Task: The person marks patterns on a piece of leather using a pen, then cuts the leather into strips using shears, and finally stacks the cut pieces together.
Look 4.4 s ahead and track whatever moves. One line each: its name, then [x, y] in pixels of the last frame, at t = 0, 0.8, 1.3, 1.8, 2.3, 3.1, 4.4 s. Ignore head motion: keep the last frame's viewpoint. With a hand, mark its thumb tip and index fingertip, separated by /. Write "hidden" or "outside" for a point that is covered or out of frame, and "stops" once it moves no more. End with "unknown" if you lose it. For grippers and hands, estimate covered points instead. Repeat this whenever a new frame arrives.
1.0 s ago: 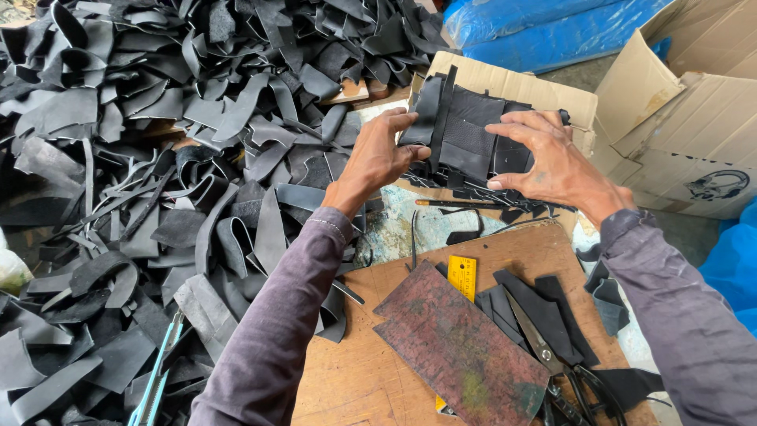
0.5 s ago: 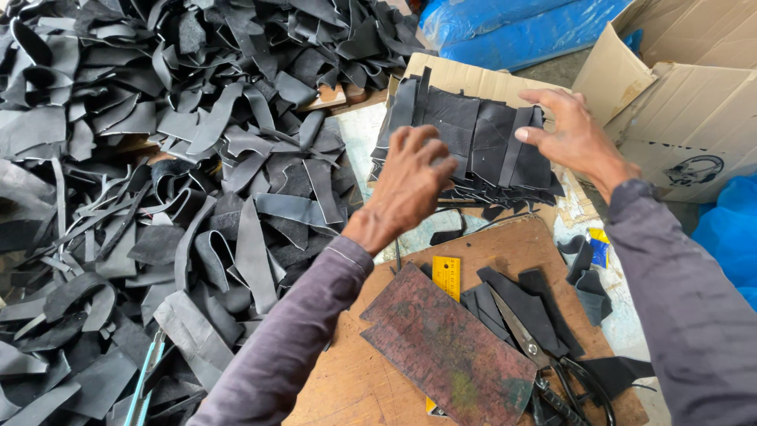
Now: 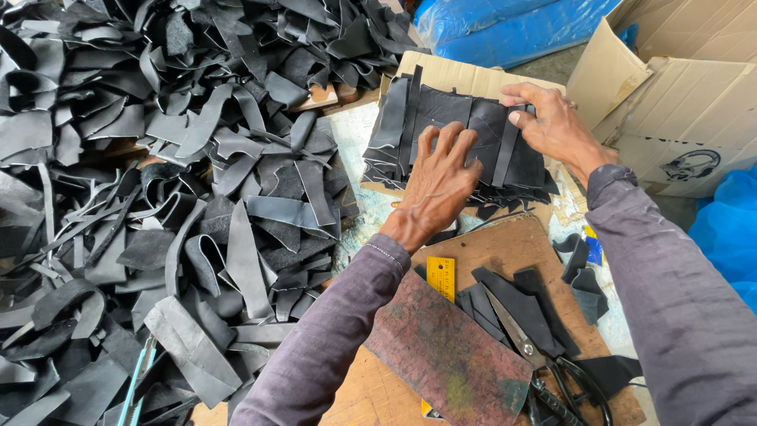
narrow black leather strip: [506, 150] [511, 132] [509, 131] [504, 132] [511, 127] [519, 107] [498, 148]
left hand: [467, 178]/[469, 170] [498, 180]/[506, 156] [490, 182]/[502, 161] [479, 182]/[496, 169] [490, 180]/[510, 160] [507, 139]/[520, 123] [384, 157]/[380, 128]
right hand: [514, 117]/[506, 90] [538, 165]/[541, 146] [537, 158]/[545, 135] [519, 136]/[515, 108] [537, 107]/[531, 92] [536, 101]/[541, 80] [545, 154]/[547, 136]

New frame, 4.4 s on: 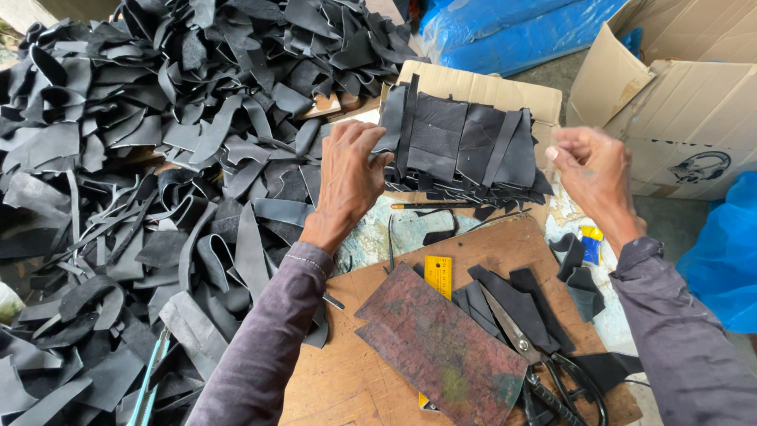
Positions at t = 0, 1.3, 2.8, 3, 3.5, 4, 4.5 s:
left hand: [387, 157]/[383, 130] [380, 166]/[382, 146] outside [454, 303]/[459, 322] [462, 176]/[469, 188] [460, 175]/[467, 184] [456, 194]/[463, 205]
right hand: [543, 154]/[546, 137] [405, 187]/[409, 150] [515, 161]/[514, 156] [515, 117]/[514, 113] [515, 111]/[494, 106] [512, 110]/[487, 107] [551, 115]/[528, 113]

